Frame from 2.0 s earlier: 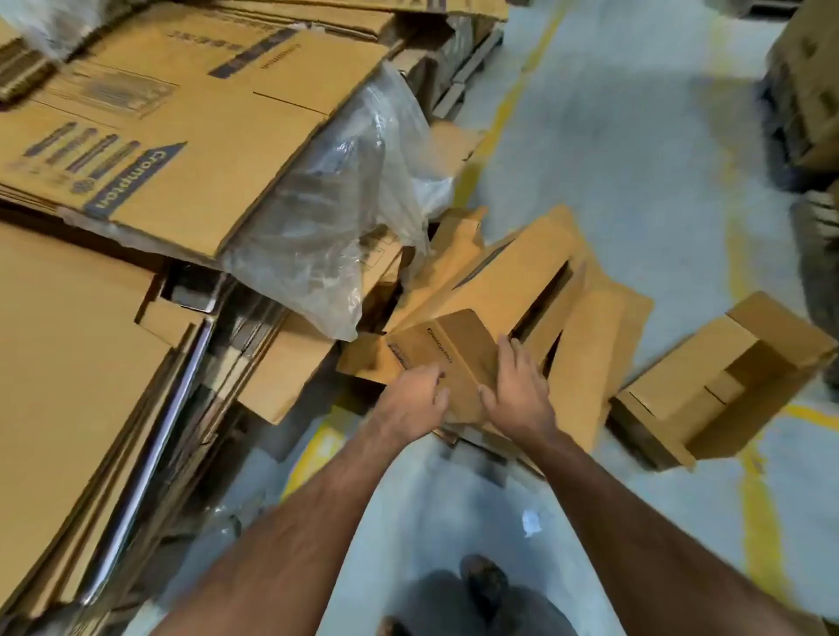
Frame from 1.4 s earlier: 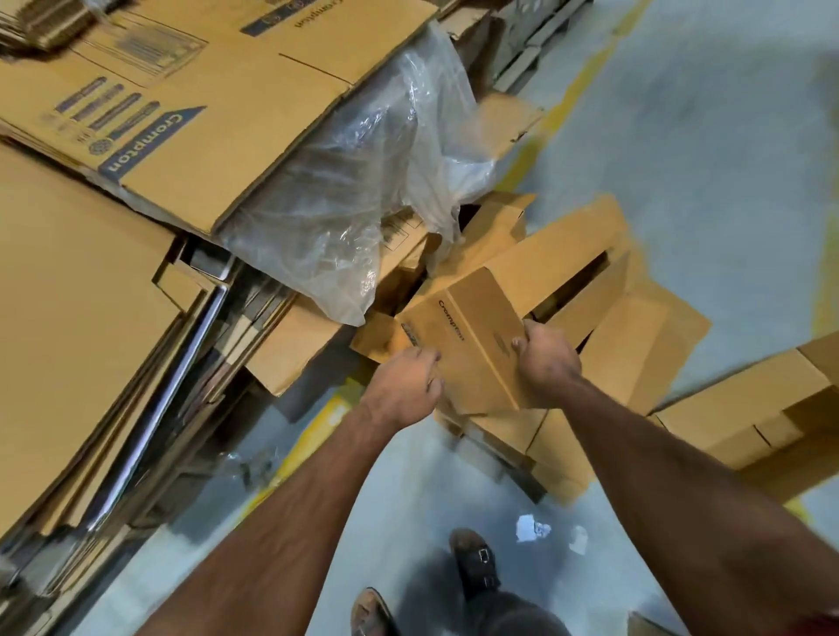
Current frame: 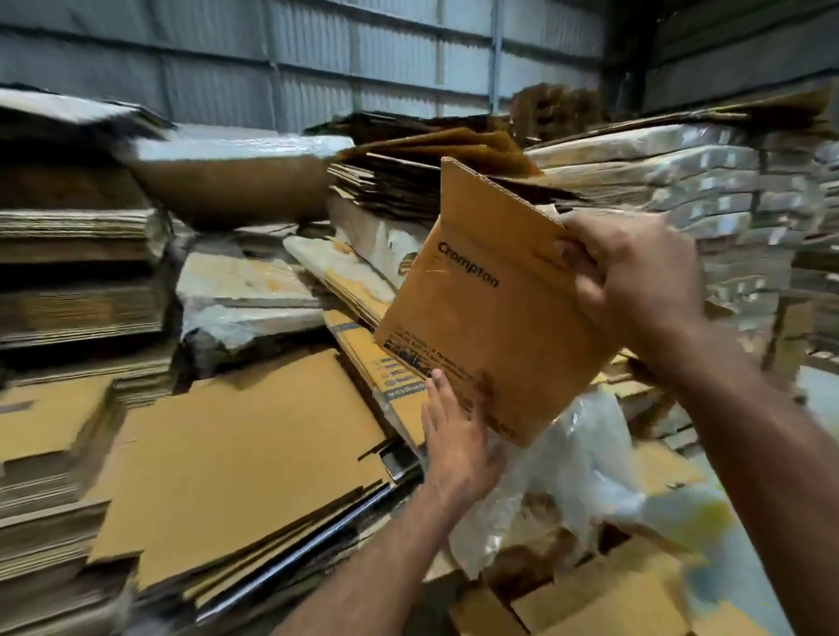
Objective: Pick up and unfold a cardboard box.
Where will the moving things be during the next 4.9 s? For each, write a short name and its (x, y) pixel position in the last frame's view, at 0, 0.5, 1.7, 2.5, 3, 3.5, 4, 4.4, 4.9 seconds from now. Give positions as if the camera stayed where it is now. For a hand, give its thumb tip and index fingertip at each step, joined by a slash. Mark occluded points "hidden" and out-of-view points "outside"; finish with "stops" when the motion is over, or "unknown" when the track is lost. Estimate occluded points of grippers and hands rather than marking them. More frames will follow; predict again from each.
brown Crompton cardboard box: (505, 308) (224, 394) outside outside outside outside outside outside outside
left hand: (500, 446)/(477, 368) (293, 508)/(227, 451) outside outside outside outside unknown
right hand: (565, 244)/(559, 225) (220, 341)/(215, 338) outside outside outside outside outside outside outside

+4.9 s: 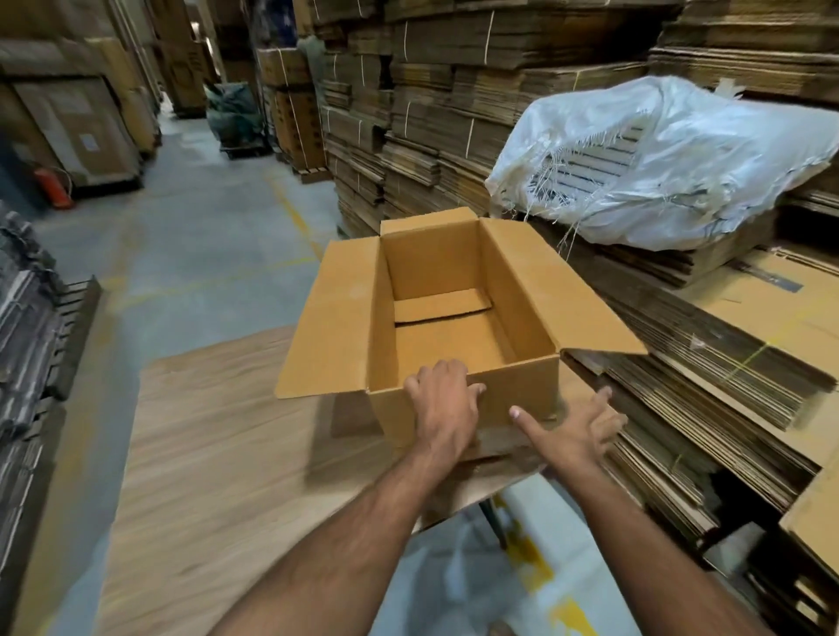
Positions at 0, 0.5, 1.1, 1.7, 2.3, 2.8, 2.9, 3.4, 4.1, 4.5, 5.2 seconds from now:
brown Crompton cardboard box: (448, 328) (471, 213) (434, 346) (433, 339) (434, 348) (432, 345) (432, 344) (434, 347) stops
left hand: (481, 374)/(466, 376) (362, 233)/(416, 236) (410, 431)/(461, 435) (442, 400)/(444, 423) (432, 389)/(407, 343) (432, 388)/(407, 342) (432, 389)/(408, 342) (432, 390)/(407, 342) (430, 420)/(406, 343) (439, 400)/(407, 343) (436, 398)/(406, 340)
right hand: (504, 411)/(605, 389) (478, 249)/(601, 197) (440, 381)/(434, 304) (443, 403)/(438, 364) (447, 347)/(447, 327) (445, 341)/(442, 342) (445, 344)/(443, 344) (454, 382)/(448, 381) (455, 462)/(452, 461) (467, 492)/(455, 480) (460, 522)/(452, 484)

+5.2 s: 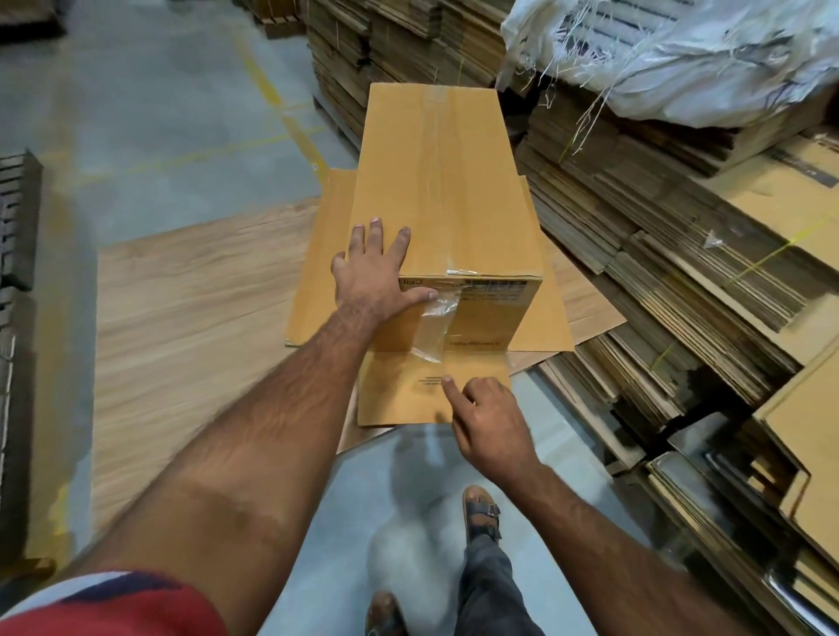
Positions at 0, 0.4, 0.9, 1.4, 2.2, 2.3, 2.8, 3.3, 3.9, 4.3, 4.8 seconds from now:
brown Crompton cardboard box: (442, 233) (437, 236) (411, 257) (429, 272) (426, 261) (423, 262) (417, 278) (428, 265) stops
left hand: (437, 290)/(403, 224) (424, 304)/(402, 228) (460, 300)/(448, 288) (384, 240)/(371, 228) (338, 281)/(322, 253) (342, 299)/(320, 242) (373, 255)/(361, 238) (420, 325)/(389, 247) stops
right hand: (459, 414)/(451, 378) (483, 305)/(493, 268) (538, 273)/(552, 248) (462, 299)/(443, 260) (404, 267)/(461, 232) (349, 325)/(393, 251) (461, 340)/(433, 271) (450, 260)/(449, 245) (447, 264)/(441, 266) (461, 264)/(453, 275) (461, 258)/(453, 267)

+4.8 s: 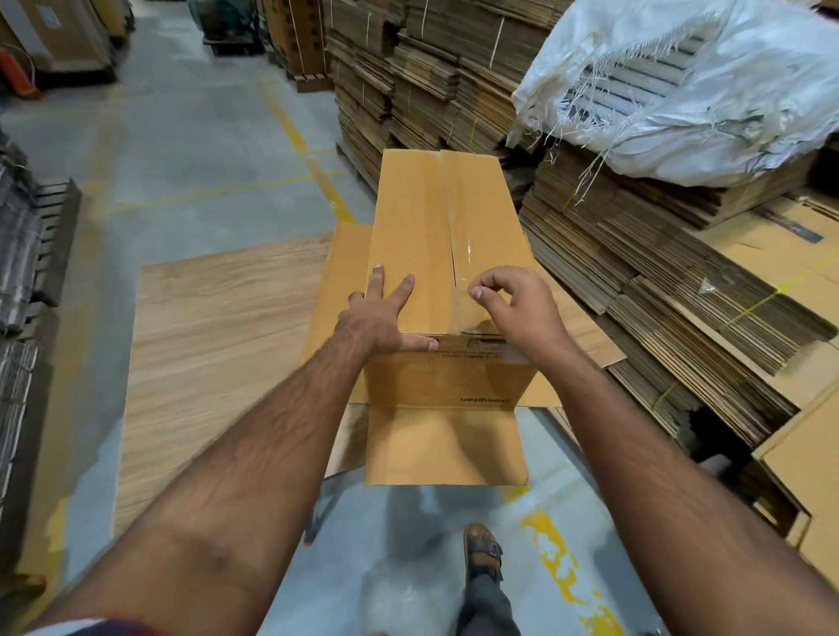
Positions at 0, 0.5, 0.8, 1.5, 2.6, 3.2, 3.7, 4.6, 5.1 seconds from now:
brown Crompton cardboard box: (448, 291) (449, 291) (452, 292) (452, 288) (457, 294) (482, 296) (453, 297) (453, 302) (439, 296)
left hand: (437, 349)/(409, 276) (437, 348)/(409, 276) (438, 347)/(408, 276) (459, 352)/(421, 275) (462, 353)/(431, 278) (467, 313)/(429, 280) (350, 234)/(349, 240) (320, 311)/(303, 286) (319, 287)/(303, 282)
right hand: (475, 287)/(468, 294) (467, 380)/(464, 386) (463, 437)/(452, 411) (440, 472)/(444, 432) (536, 284)/(551, 240) (610, 330)/(641, 298) (564, 337)/(574, 336) (492, 316)/(506, 287) (407, 300)/(423, 278)

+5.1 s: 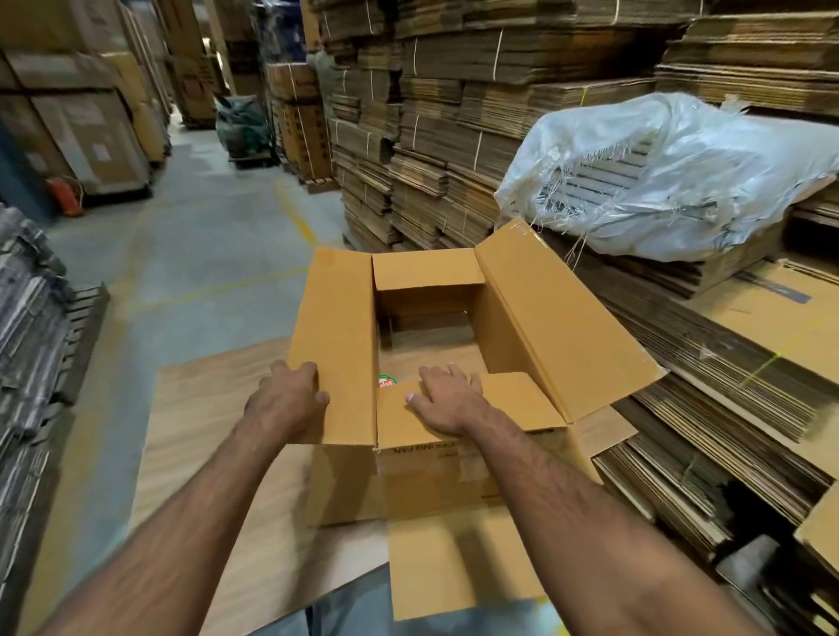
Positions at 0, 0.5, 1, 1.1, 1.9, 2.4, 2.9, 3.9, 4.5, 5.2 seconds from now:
brown Crompton cardboard box: (439, 387) (436, 383) (429, 390) (430, 389) (425, 393) (411, 387) (429, 371) (420, 368) (429, 352) (427, 269)
left hand: (324, 387)/(309, 383) (291, 374)/(304, 363) (301, 386)/(324, 359) (301, 387)/(325, 360) (477, 359)/(443, 335) (303, 323)/(310, 305) (444, 358)/(427, 358) (420, 353)/(408, 359) (362, 355)/(332, 330) (367, 258)/(324, 245)
right hand: (408, 394)/(423, 369) (397, 343)/(417, 346) (377, 350)/(410, 366) (378, 354)/(421, 379) (483, 385)/(545, 399) (563, 355)/(577, 353) (443, 369)/(453, 356) (435, 377)/(456, 361) (447, 345)/(473, 338) (470, 240)/(495, 247)

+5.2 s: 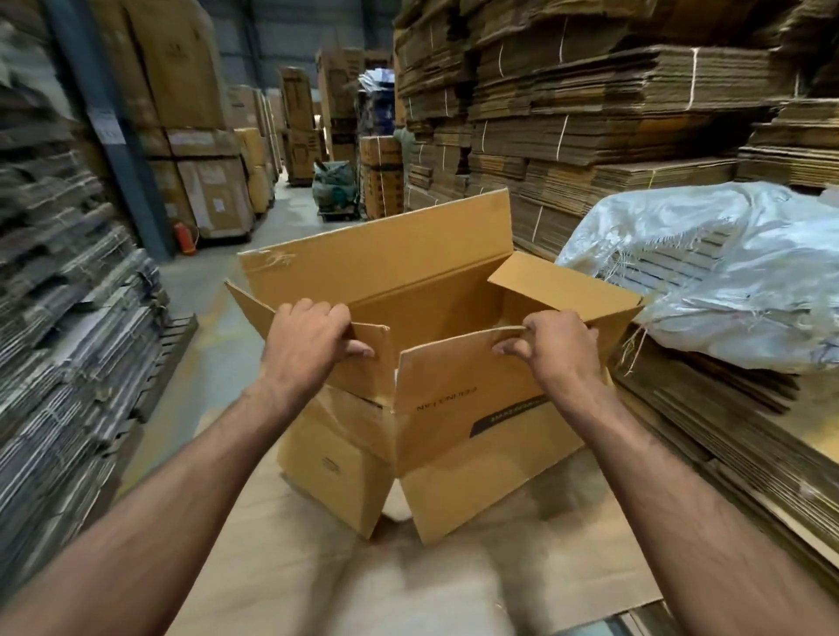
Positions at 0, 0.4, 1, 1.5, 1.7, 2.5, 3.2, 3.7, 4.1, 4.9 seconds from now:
brown Crompton cardboard box: (439, 367) (408, 423) (403, 406) (405, 431) (410, 418) (417, 431) (457, 436) (460, 431) (460, 434) (466, 430)
left hand: (376, 352)/(336, 335) (342, 419)/(327, 383) (354, 411)/(338, 380) (363, 441)/(341, 415) (357, 431)/(335, 409) (352, 414)/(367, 405) (371, 447)/(385, 432) (523, 415)/(536, 379) (539, 409)/(547, 377) (568, 435)/(542, 408)
right hand: (491, 339)/(518, 350) (440, 413)/(457, 398) (441, 400)/(469, 397) (465, 418)/(492, 407) (484, 393)/(515, 387) (438, 417)/(471, 414) (516, 414)/(542, 406) (526, 418)/(542, 415) (534, 418)/(547, 409) (545, 396)/(562, 395)

